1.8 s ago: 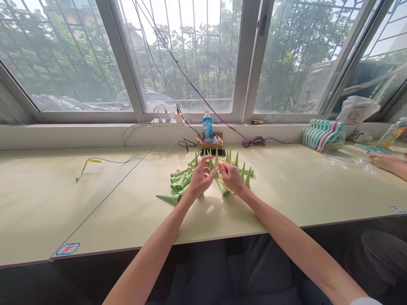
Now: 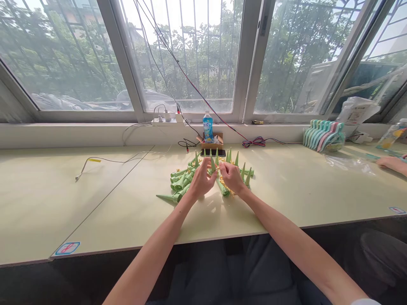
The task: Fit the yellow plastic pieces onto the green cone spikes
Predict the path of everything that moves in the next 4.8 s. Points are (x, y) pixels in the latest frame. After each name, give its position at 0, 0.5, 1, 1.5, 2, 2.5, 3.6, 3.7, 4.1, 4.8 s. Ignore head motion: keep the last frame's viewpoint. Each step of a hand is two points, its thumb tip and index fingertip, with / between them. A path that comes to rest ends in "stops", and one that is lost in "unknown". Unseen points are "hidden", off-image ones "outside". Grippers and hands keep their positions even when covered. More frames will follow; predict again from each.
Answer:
left hand: (218, 172)/(215, 165) (218, 170)/(219, 168) (210, 159)/(212, 165) (219, 166)/(214, 164) (220, 170)/(215, 168) (220, 169)/(216, 170) (214, 165)/(216, 168) (210, 163)/(214, 165) (204, 157)/(208, 171) (216, 163)/(214, 170)

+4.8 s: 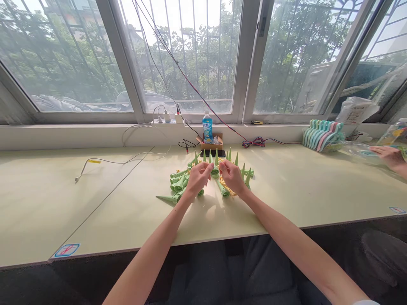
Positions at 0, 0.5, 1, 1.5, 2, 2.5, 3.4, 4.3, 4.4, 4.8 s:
green cone spike: (214, 171) (214, 164) (214, 164) (214, 162) (214, 169) (212, 168) stops

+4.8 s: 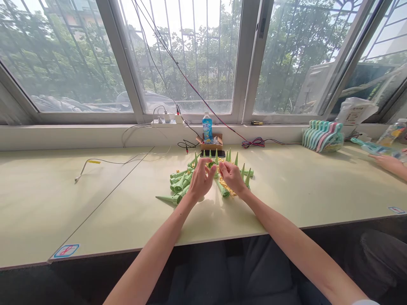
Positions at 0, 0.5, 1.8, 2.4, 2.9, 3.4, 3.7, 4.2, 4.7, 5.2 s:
green cone spike: (211, 168) (212, 172) (214, 164) (214, 166) (214, 173) (215, 174) (215, 175) (212, 168) stops
left hand: (215, 167)/(213, 163) (209, 162)/(207, 177) (219, 171)/(217, 169) (210, 160)/(210, 167) (216, 162)/(211, 170) (218, 164)/(209, 171) (219, 167)/(212, 171) (219, 169)/(213, 171) stops

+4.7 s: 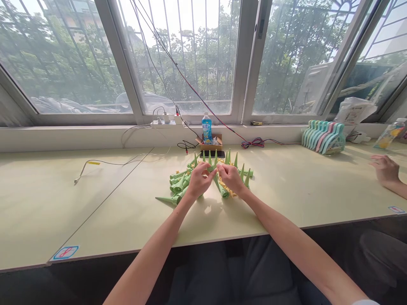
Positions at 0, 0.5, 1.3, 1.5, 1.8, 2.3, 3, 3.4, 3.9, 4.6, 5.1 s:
left hand: (219, 170)/(214, 172) (218, 171)/(214, 173) (205, 165)/(206, 164) (204, 161)/(206, 164) (209, 160)/(209, 174) (215, 163)/(212, 171) (216, 167)/(214, 167) (217, 168)/(214, 166) (213, 164)/(214, 168) (208, 159)/(210, 167) (216, 166)/(213, 171)

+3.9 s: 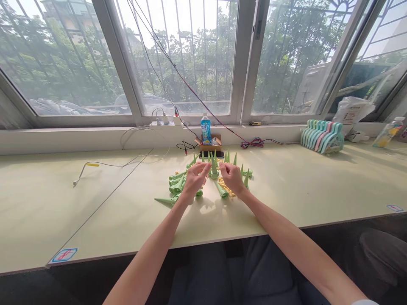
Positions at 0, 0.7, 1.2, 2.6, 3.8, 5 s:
left hand: (212, 165)/(214, 168) (207, 160)/(209, 168) (215, 166)/(212, 172) (218, 173)/(216, 167) (210, 161)/(212, 178) (218, 171)/(217, 167)
right hand: (220, 163)/(228, 175) (221, 163)/(226, 174) (219, 164)/(221, 174) (220, 164)/(227, 175) (218, 165)/(220, 173) (221, 162)/(226, 174)

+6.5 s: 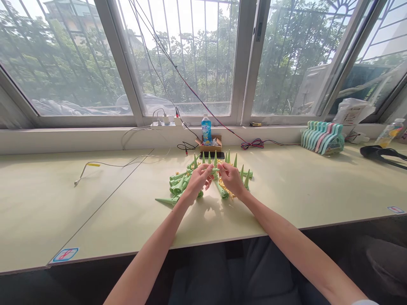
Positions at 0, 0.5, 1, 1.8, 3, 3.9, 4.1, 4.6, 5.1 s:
left hand: (215, 165)/(215, 169) (218, 170)/(215, 165) (219, 174)/(216, 165) (207, 161)/(212, 181) (217, 169)/(217, 171) (216, 175)/(218, 165) (217, 175)/(219, 166) (214, 169)/(212, 165) (217, 167)/(213, 170)

